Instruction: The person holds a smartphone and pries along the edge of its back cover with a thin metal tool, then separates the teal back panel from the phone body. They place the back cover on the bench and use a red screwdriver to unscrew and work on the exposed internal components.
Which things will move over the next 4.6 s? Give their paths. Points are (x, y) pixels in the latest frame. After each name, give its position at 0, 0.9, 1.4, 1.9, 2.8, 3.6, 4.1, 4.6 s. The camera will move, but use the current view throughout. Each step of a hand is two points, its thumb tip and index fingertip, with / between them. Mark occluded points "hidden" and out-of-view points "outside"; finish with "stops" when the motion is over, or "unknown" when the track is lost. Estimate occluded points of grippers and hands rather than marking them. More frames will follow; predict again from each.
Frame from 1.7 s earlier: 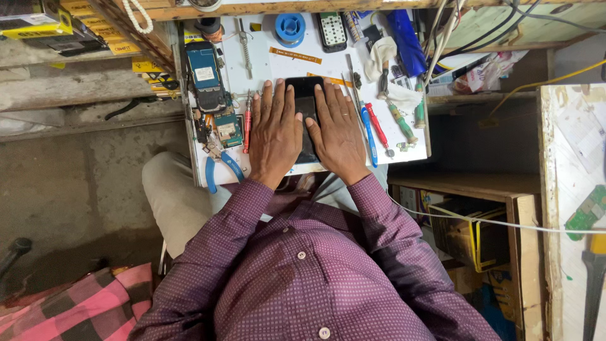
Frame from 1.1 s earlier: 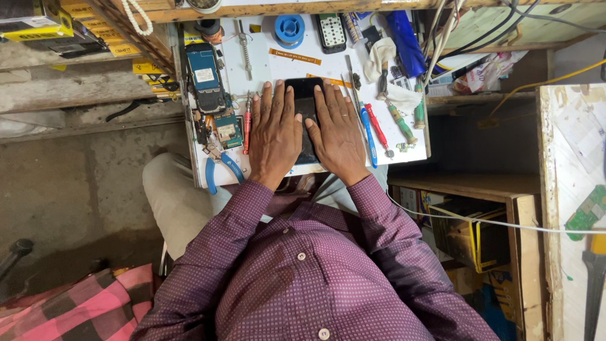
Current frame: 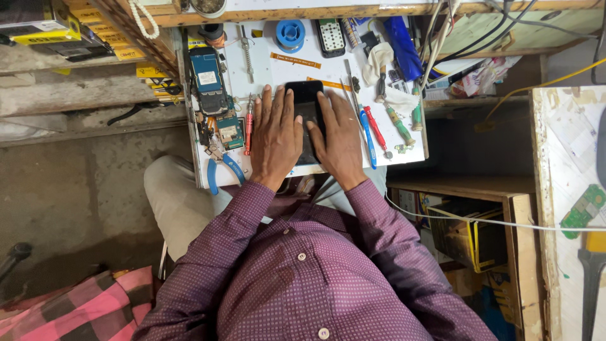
teal smartphone: (306, 121) (324, 116) (314, 133) (321, 128) (319, 137) (313, 136) stops
left hand: (299, 119)/(287, 90) (242, 89)/(242, 81) (117, 8)/(109, 12) (246, 107)/(246, 94) (288, 109)/(286, 99) (284, 107)/(279, 102) (281, 108)/(277, 106) (277, 106)/(272, 106)
right hand: (310, 123)/(322, 94) (329, 116)/(334, 91) (322, 128)/(320, 104) (332, 121)/(319, 93) (327, 131)/(310, 99) (321, 130)/(308, 96) (319, 131)/(309, 96) (311, 131)/(319, 88)

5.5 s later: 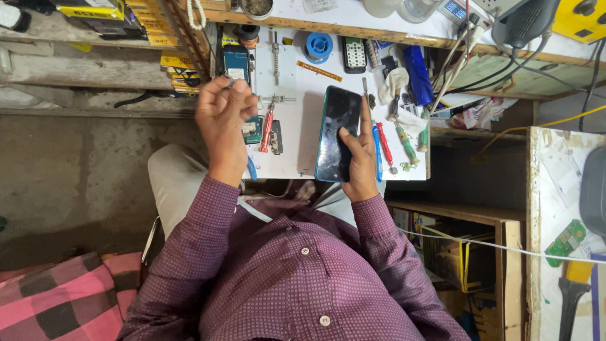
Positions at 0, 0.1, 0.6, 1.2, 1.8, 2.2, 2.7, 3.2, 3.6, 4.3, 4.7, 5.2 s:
teal smartphone: (338, 134) (336, 136) (328, 143) (326, 143) (333, 141) (347, 137) (344, 142) (337, 150) stops
small SIM tray: hidden hidden hidden (300, 113) (300, 113) (291, 124) hidden hidden hidden hidden hidden hidden
left hand: (239, 86)/(230, 82) (262, 94)/(261, 89) (301, 112)/(304, 105) (300, 111)/(302, 107) (298, 113)/(301, 111) (293, 122)/(292, 121) (309, 119)/(311, 101) (311, 116)/(319, 104) (310, 119)/(318, 106) (307, 124)/(315, 113) (304, 125)/(312, 114) (304, 130)/(311, 118)
right hand: (340, 135)/(362, 98) (337, 134)/(361, 94) (327, 142)/(349, 101) (326, 140)/(345, 100) (333, 139)/(351, 97) (347, 136)/(365, 95) (345, 136)/(349, 101) (336, 145)/(341, 105) (336, 145)/(341, 105) (335, 149)/(339, 107) stops

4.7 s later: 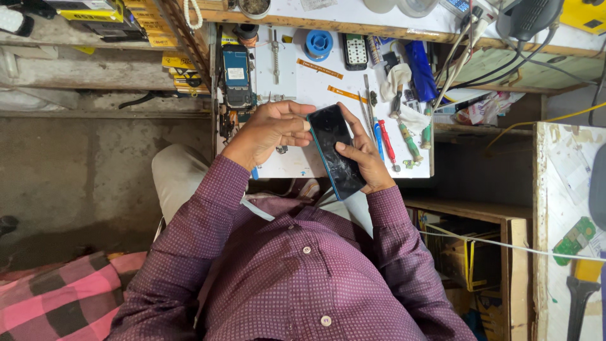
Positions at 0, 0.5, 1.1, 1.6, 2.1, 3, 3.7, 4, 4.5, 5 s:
teal smartphone: (337, 152) (336, 152) (337, 151) (340, 143) (342, 135) (351, 119) (356, 117) (348, 120) (320, 114) (303, 101)
left hand: (305, 124)/(313, 113) (305, 129)/(312, 116) (313, 132)/(314, 133) (322, 151)/(324, 155) (328, 166)/(327, 169) (324, 155)/(328, 149) (332, 153)/(331, 156) (338, 166)/(315, 132) (340, 133)/(297, 80) (322, 96)/(297, 81)
right hand: (335, 147)/(339, 104) (334, 148)/(339, 104) (335, 147)/(344, 102) (340, 139)/(352, 96) (342, 131)/(355, 89) (352, 115)/(374, 80) (364, 112)/(391, 97) (357, 111)/(376, 97) (340, 112)/(325, 101) (322, 154)/(336, 118)

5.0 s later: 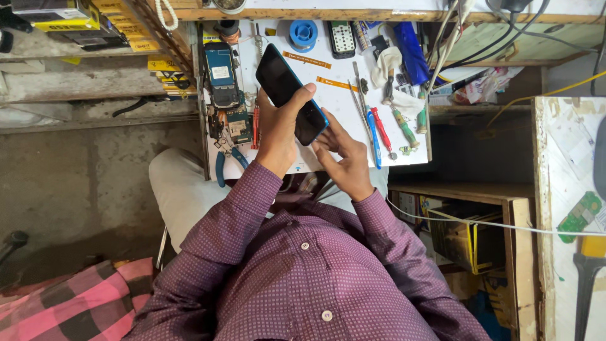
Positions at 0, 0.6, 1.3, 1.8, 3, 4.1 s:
teal smartphone: (292, 95) (290, 98) (301, 109) (311, 114) (226, 94) (240, 98)
blue-handled tool: (374, 139) (374, 139) (374, 139) (374, 139) (373, 109) (391, 117)
left hand: (310, 88)/(284, 75) (311, 98)/(260, 82) (326, 116)/(268, 89) (334, 127)/(279, 85) (204, 86)/(241, 80) (224, 89)/(250, 79)
right hand: (315, 147)/(327, 109) (309, 152)/(326, 118) (332, 155)/(336, 140) (339, 155)/(333, 141) (333, 142)/(341, 125) (378, 72)/(376, 57)

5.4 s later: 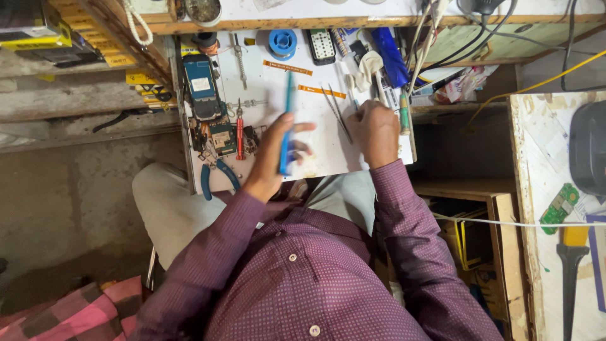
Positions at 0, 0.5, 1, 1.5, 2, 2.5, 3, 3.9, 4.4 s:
teal smartphone: (287, 123) (304, 108) (289, 114) (293, 121) (287, 115) (285, 116) (298, 120) stops
thin metal pry tool: hidden (382, 127) (386, 159) (391, 167) (389, 167) (355, 190) (380, 174) stops
left hand: (287, 117)/(296, 113) (313, 107)/(309, 99) (303, 109)/(278, 102) (299, 107)/(292, 101) (300, 106)/(281, 105) (309, 112)/(273, 110) (306, 114)/(289, 104) (315, 115)/(278, 106) (315, 120)/(272, 108)
right hand: (354, 116)/(360, 116) (368, 124)/(372, 120) (353, 152)/(348, 146) (357, 156)/(352, 149) (356, 155)/(350, 148) (336, 161)/(336, 156) (345, 156)/(342, 149) (348, 161)/(344, 153) (332, 158)/(333, 151)

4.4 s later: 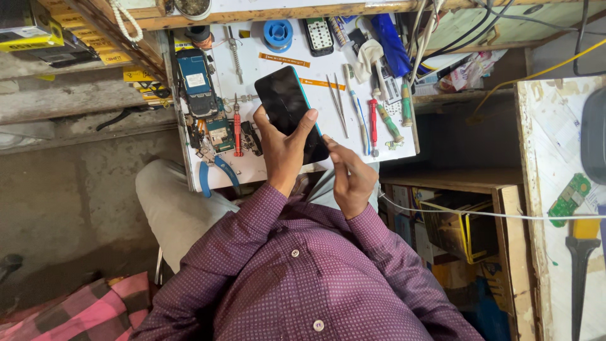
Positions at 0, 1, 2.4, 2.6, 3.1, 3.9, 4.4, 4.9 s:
teal smartphone: (293, 115) (301, 117) (305, 122) (305, 123) (305, 123) (310, 120) (295, 116) (291, 108)
thin metal pry tool: (379, 167) (378, 158) (374, 144) (369, 145) (364, 130) (377, 109) (352, 90) (350, 90)
left hand: (313, 113)/(270, 102) (327, 144)/(278, 103) (328, 152)/(284, 100) (329, 150)/(283, 100) (329, 152)/(280, 102) (329, 154)/(282, 97) (314, 145)/(270, 93) (303, 133)/(290, 92)
right hand: (331, 153)/(332, 145) (339, 143)/(336, 136) (340, 122)/(335, 109) (336, 119)/(334, 107) (330, 109)/(329, 99) (346, 100)/(345, 92) (357, 105)/(360, 97) (347, 121)/(350, 104)

